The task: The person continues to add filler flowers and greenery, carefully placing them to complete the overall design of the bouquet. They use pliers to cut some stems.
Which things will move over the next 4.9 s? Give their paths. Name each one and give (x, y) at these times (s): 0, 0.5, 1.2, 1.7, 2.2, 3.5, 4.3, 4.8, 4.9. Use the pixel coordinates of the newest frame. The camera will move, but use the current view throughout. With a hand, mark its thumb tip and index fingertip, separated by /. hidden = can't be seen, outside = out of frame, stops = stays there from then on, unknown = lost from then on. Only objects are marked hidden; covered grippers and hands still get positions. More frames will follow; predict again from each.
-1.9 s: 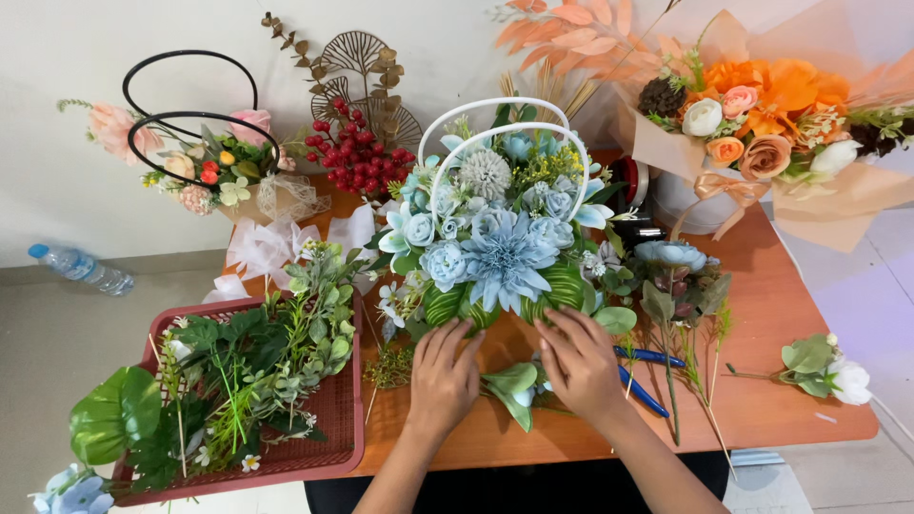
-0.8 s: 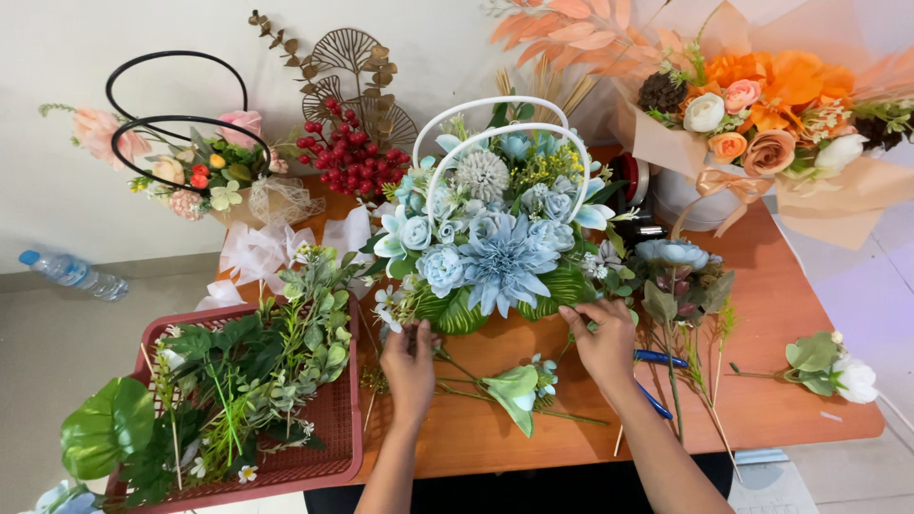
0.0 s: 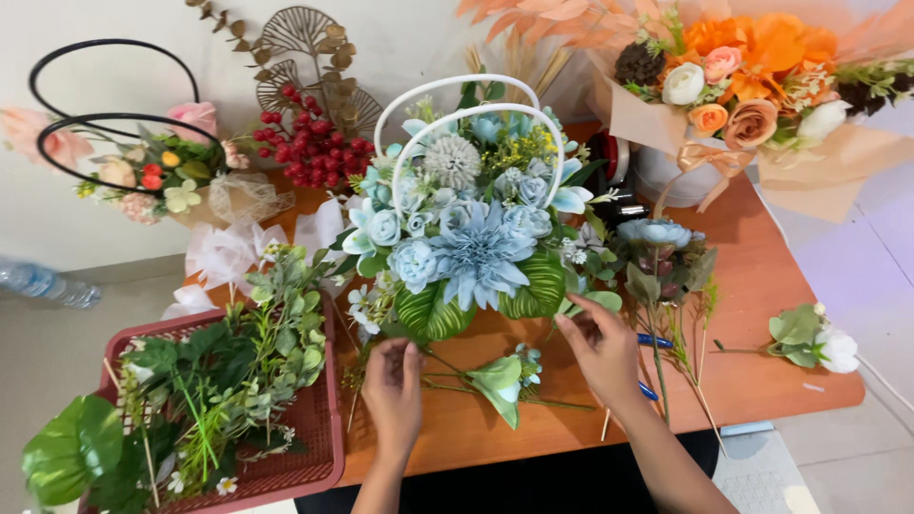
blue peony bunch: (660, 260) (661, 262) (725, 249) (755, 266) (853, 289) (489, 338) (497, 325) (533, 340) (562, 321)
teal flower stem with green leaves: (594, 303) (594, 303) (594, 303) (604, 306) (597, 311) (456, 397) (489, 414) (571, 411) (595, 396)
left hand: (411, 351)/(408, 344) (422, 377)/(418, 369) (540, 382)/(536, 360) (565, 353)/(571, 353) (596, 351)/(599, 344) (514, 418)/(521, 398) (431, 463)/(446, 447) (377, 451)/(397, 448) (282, 415)/(276, 396)
right hand: (559, 321)/(567, 295) (650, 321)/(671, 309) (716, 321)/(727, 314) (741, 342)/(752, 339) (786, 359)/(805, 362) (517, 409)/(510, 396) (470, 438)/(464, 418) (507, 417)/(490, 425) (517, 412)/(505, 420)

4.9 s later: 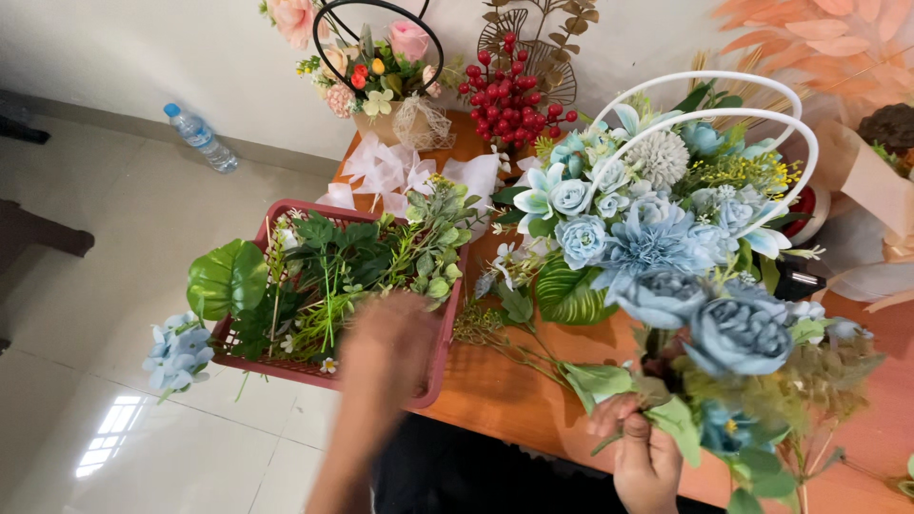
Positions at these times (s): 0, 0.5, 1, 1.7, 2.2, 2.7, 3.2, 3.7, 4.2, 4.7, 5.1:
blue peony bunch: (721, 350) (750, 339) (741, 336) (750, 335) (751, 335) (749, 338) (749, 338) (762, 339) stops
teal flower stem with green leaves: (735, 435) (746, 417) (742, 406) (744, 411) (744, 404) (740, 407) (744, 407) (753, 407) stops
dark green leaf sprig: (337, 246) (345, 241) (370, 257) (361, 257) (335, 255) (361, 250) (368, 256) (329, 224) (328, 219) (417, 329) (417, 329)
left hand: (425, 323)/(424, 304) (348, 278)/(338, 281) (353, 304)/(354, 277) (331, 290)/(328, 285) (283, 279)/(313, 246) (320, 265)/(328, 239) (371, 287)/(347, 258) (327, 268)/(329, 235) (318, 262)/(322, 254) (370, 334)/(378, 321) (342, 269)/(357, 265)
right hand: (637, 416)/(617, 419) (670, 409)/(650, 425) (665, 403)/(649, 439) (672, 409)/(652, 433) (672, 408)/(654, 443) (674, 413)/(655, 442) (671, 410)/(651, 448) (682, 412)/(664, 440) (681, 413)/(665, 450) (684, 413)/(663, 437) (680, 413)/(660, 448)

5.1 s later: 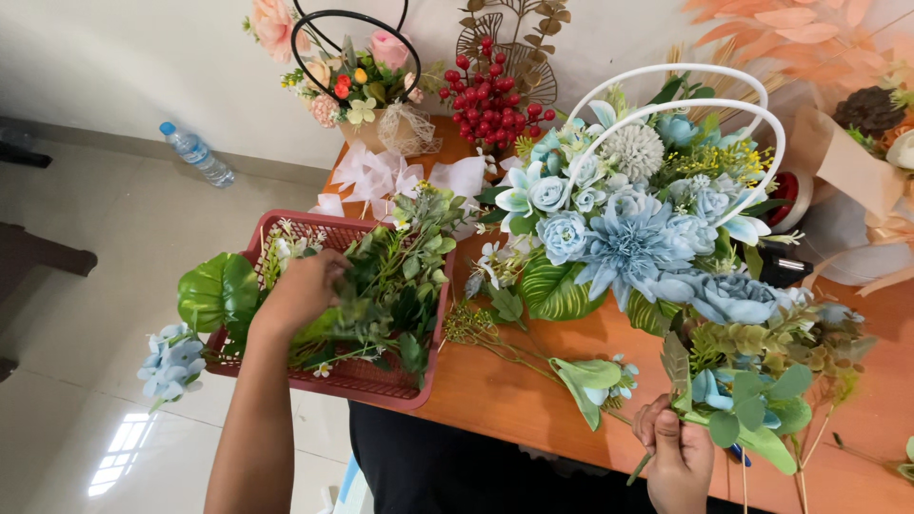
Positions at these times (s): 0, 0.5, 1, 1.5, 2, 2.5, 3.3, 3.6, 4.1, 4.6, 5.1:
blue peony bunch: (744, 328) (742, 328) (752, 334) (842, 372) outside outside (816, 369) outside (892, 378) (853, 374) outside
teal flower stem with green leaves: (738, 397) (736, 395) (744, 398) (840, 432) outside outside (736, 382) (874, 401) (860, 398) (828, 397) (893, 409)
thin eucalyptus sprig: hidden (344, 278) (303, 190) (468, 238) (729, 373) (727, 357) (718, 328) stops
grey and pale blue flower bunch: hidden hidden hidden (741, 295) (741, 295) (741, 295) (741, 295) (741, 295) (741, 295) (741, 288) (776, 281)
left hand: (332, 275)/(348, 271) (329, 293)/(346, 270) (297, 264)/(289, 245) (454, 309)/(453, 288) (645, 376)/(662, 360) (643, 351)/(647, 358) (674, 369)/(675, 345) (684, 378)/(696, 344) (776, 375)/(745, 377) (780, 362)/(764, 380) (797, 360)/(785, 337)
right hand: (667, 404)/(650, 440) (666, 406)/(650, 440) (675, 405)/(654, 440) (744, 429)/(728, 436) outside outside/(884, 507) (746, 437)/(774, 453) (855, 463)/(866, 464) (803, 438)/(841, 454) (805, 427)/(814, 446) (872, 456)/(854, 450)

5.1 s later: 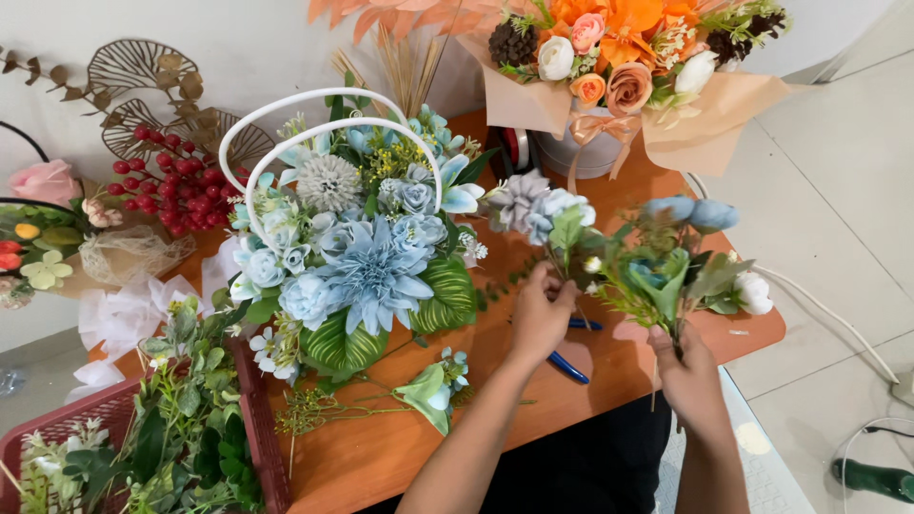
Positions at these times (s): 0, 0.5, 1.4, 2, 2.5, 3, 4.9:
blue peony bunch: (674, 254) (711, 255) (628, 271) (692, 270) (659, 276) (483, 282) hidden
teal flower stem with green leaves: (657, 278) (699, 284) hidden hidden hidden hidden hidden
grey and pale blue flower bunch: (543, 211) (553, 243) (552, 260) (550, 266) (489, 295) (343, 322) hidden
white and blue lily sprig: (54, 460) (54, 460) (54, 460) (54, 460) (54, 460) (54, 460) outside
left hand: (572, 283)/(561, 264) (579, 308)/(579, 301) (564, 343)/(566, 324) (552, 356)/(555, 350) (480, 407)/(496, 402) (346, 445)/(370, 441) outside
right hand: (659, 327)/(651, 326) (680, 334)/(682, 356) (609, 332)/(640, 343) (655, 342)/(658, 347) (631, 364)/(635, 377) (459, 393)/(446, 383) unknown

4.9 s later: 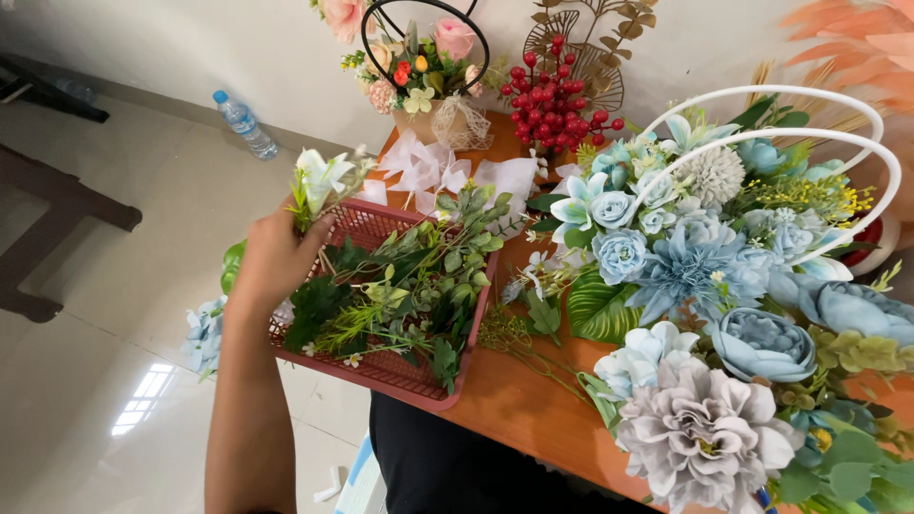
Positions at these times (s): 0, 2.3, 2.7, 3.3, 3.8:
blue peony bunch: hidden outside (901, 416) outside outside
grey and pale blue flower bunch: hidden (913, 408) (852, 369) (828, 368) (825, 369)
white and blue lily sprig: (323, 178) (368, 266) (380, 289) (350, 267) (378, 291)
left hand: (332, 224)/(313, 219) (350, 269)/(362, 250) (352, 283)/(389, 256) (372, 265)/(367, 251) (392, 276)/(400, 263)

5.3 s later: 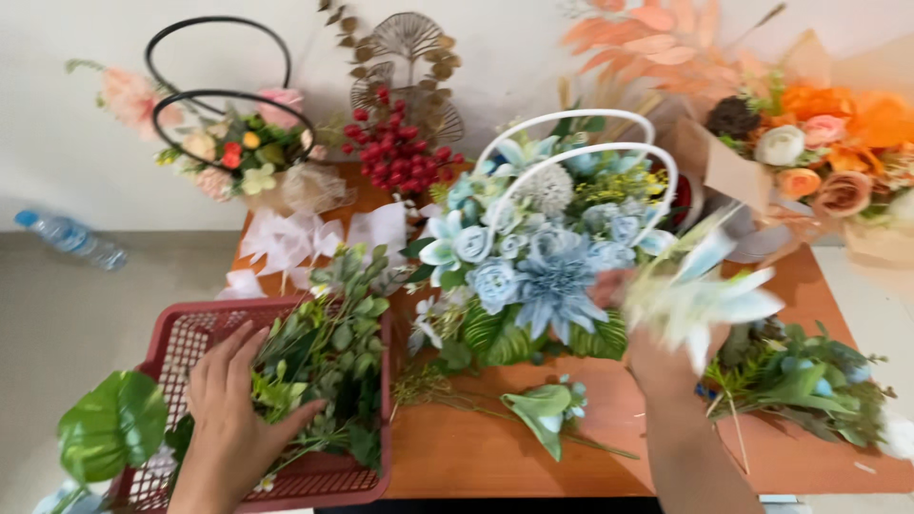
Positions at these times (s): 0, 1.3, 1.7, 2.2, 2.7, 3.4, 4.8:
white and blue lily sprig: (700, 293) (601, 187) (597, 190) (590, 194) (592, 192) (598, 192) (589, 202)
left hand: (318, 403)/(269, 329) (591, 181)/(579, 174) (581, 194)/(573, 192) (573, 203)/(551, 175) (578, 206)/(558, 185) (583, 206)/(565, 188) (590, 220)/(578, 185)
right hand: (717, 294)/(642, 269) (652, 253)/(664, 228) (709, 203)/(703, 191) (678, 196)/(669, 178) (636, 185)/(623, 167) (620, 198)/(603, 175) (613, 190)/(614, 180)

